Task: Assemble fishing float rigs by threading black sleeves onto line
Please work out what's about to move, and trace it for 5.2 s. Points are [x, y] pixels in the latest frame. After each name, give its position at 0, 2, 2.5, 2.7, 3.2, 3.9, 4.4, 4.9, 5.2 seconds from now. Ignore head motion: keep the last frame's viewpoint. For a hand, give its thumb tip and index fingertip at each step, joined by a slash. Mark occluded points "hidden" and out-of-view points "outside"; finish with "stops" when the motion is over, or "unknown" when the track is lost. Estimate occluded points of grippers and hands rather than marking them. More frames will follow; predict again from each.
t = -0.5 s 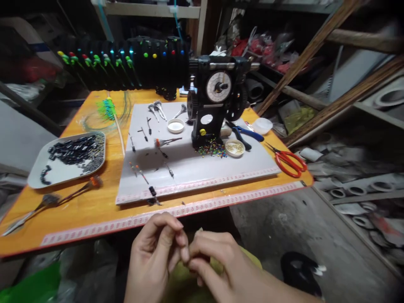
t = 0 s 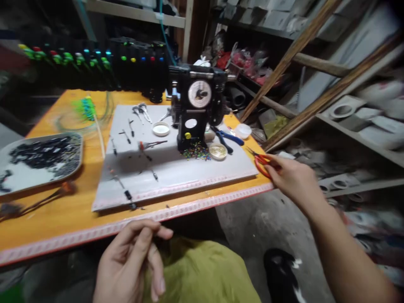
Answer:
red-handled scissors: [263, 162] [255, 171] [221, 187] stops
float rig with black sleeves: [128, 194] [128, 194] [123, 196] [122, 193] [128, 195] [113, 191] [125, 243] [126, 269] [128, 272]
right hand: [268, 164]/[266, 157] [235, 170]/[230, 158] [45, 230]/[65, 230] [25, 241]/[57, 234] [54, 219]/[79, 222] [33, 233]/outside [27, 179]/[59, 207] [28, 185]/[71, 202] [41, 181]/[74, 201]

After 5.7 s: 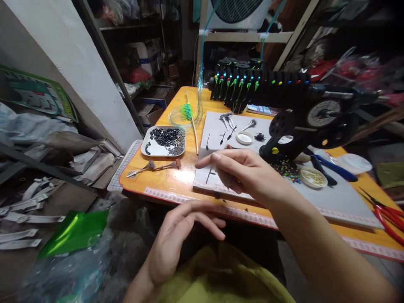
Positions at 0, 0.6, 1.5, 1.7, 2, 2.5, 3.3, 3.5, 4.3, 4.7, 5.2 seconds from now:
float rig with black sleeves: [205, 215] [212, 182] [204, 231] [201, 230] [204, 234] [205, 233] [212, 193] [214, 182] [212, 232] hidden hidden
left hand: [197, 209]/[216, 205] [215, 175]/[221, 196] [198, 219]/[217, 243] [197, 224]/[213, 253] [198, 231]/[217, 254] [198, 233]/[218, 262] [214, 166]/[219, 169] [212, 175]/[214, 186] [213, 218]/[217, 232] [195, 206]/[195, 195] [176, 210]/[172, 192]
right hand: [210, 154]/[196, 168] [211, 145]/[211, 165] [211, 140]/[225, 164] [214, 141]/[227, 165] [214, 141]/[229, 165] [217, 140]/[232, 164] [210, 144]/[202, 161] [213, 133]/[222, 164] [214, 133]/[224, 161] [237, 132]/[228, 135] [213, 139]/[210, 150]

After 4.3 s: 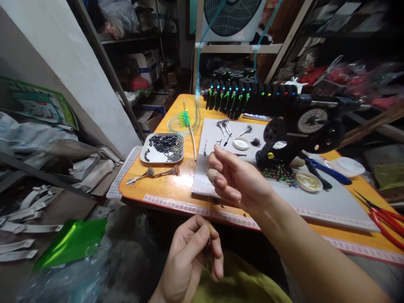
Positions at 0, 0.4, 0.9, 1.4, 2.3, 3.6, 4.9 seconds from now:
float rig with black sleeves: [209, 238] hidden hidden hidden [188, 205] [188, 205] hidden
float rig with black sleeves: hidden [215, 168] [216, 169] [217, 170] [211, 222] [208, 240] [215, 180]
left hand: [210, 224]/[214, 239] [193, 212]/[193, 202] [175, 217]/[171, 198] [219, 169]/[223, 187] [212, 210]/[228, 241] [204, 225]/[229, 239] [221, 178]/[217, 192]
right hand: [209, 142]/[219, 168] [230, 141]/[223, 143] [209, 147]/[206, 157] [216, 149]/[204, 164] [211, 149]/[224, 171] [216, 148]/[223, 170] [216, 144]/[226, 167]

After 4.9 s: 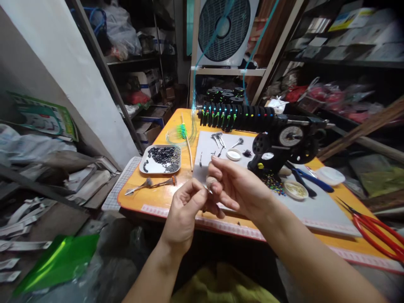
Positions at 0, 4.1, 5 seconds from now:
float rig with black sleeves: [208, 189] [184, 216] [188, 215]
float rig with black sleeves: [201, 161] [201, 161] [221, 190]
left hand: [213, 187]/[210, 200] [183, 224]/[184, 203] [224, 192]/[230, 214]
right hand: [209, 157]/[217, 177] [211, 156]/[204, 148] [219, 163]/[221, 181]

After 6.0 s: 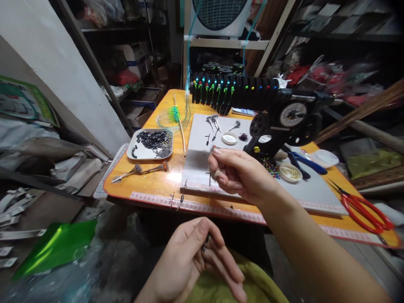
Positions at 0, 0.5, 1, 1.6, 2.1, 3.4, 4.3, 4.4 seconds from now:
float rig with black sleeves: [206, 242] hidden hidden [208, 215] [206, 226] [201, 228] [201, 176] [201, 169]
left hand: [206, 217]/[221, 247] [199, 180]/[214, 173] [217, 168]/[220, 187] [211, 200]/[224, 222] [200, 219]/[217, 245] [195, 229]/[212, 252] [205, 175]/[209, 169] [211, 166]/[215, 168]
right hand: [211, 151]/[214, 169] [208, 149]/[198, 162] [208, 147]/[196, 160] [207, 128]/[227, 154] [207, 134]/[223, 158] [208, 138]/[221, 161] [209, 146]/[196, 156] [210, 146]/[198, 156]

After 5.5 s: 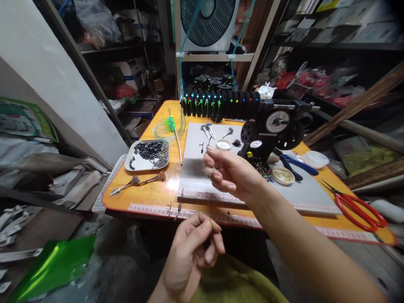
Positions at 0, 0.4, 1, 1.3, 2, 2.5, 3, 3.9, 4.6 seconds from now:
float rig with black sleeves: [211, 229] [197, 221] [192, 225] [191, 214] stops
float rig with black sleeves: hidden hidden hidden [219, 181] [213, 210] [209, 258] [209, 280] [211, 206] [207, 247]
left hand: [214, 218]/[215, 231] [198, 202]/[208, 209] [192, 206]/[198, 212] [186, 220]/[178, 201] [216, 213]/[227, 247] [209, 243]/[233, 281] [211, 252]/[234, 291] [210, 203]/[221, 220] [204, 235]/[220, 256]
right hand: [204, 147]/[212, 165] [206, 146]/[214, 163] [203, 143]/[202, 147] [198, 143]/[203, 149] [210, 162]/[220, 184] [207, 167]/[218, 189] [207, 167]/[219, 188] [208, 166]/[205, 187] [206, 162]/[220, 186]

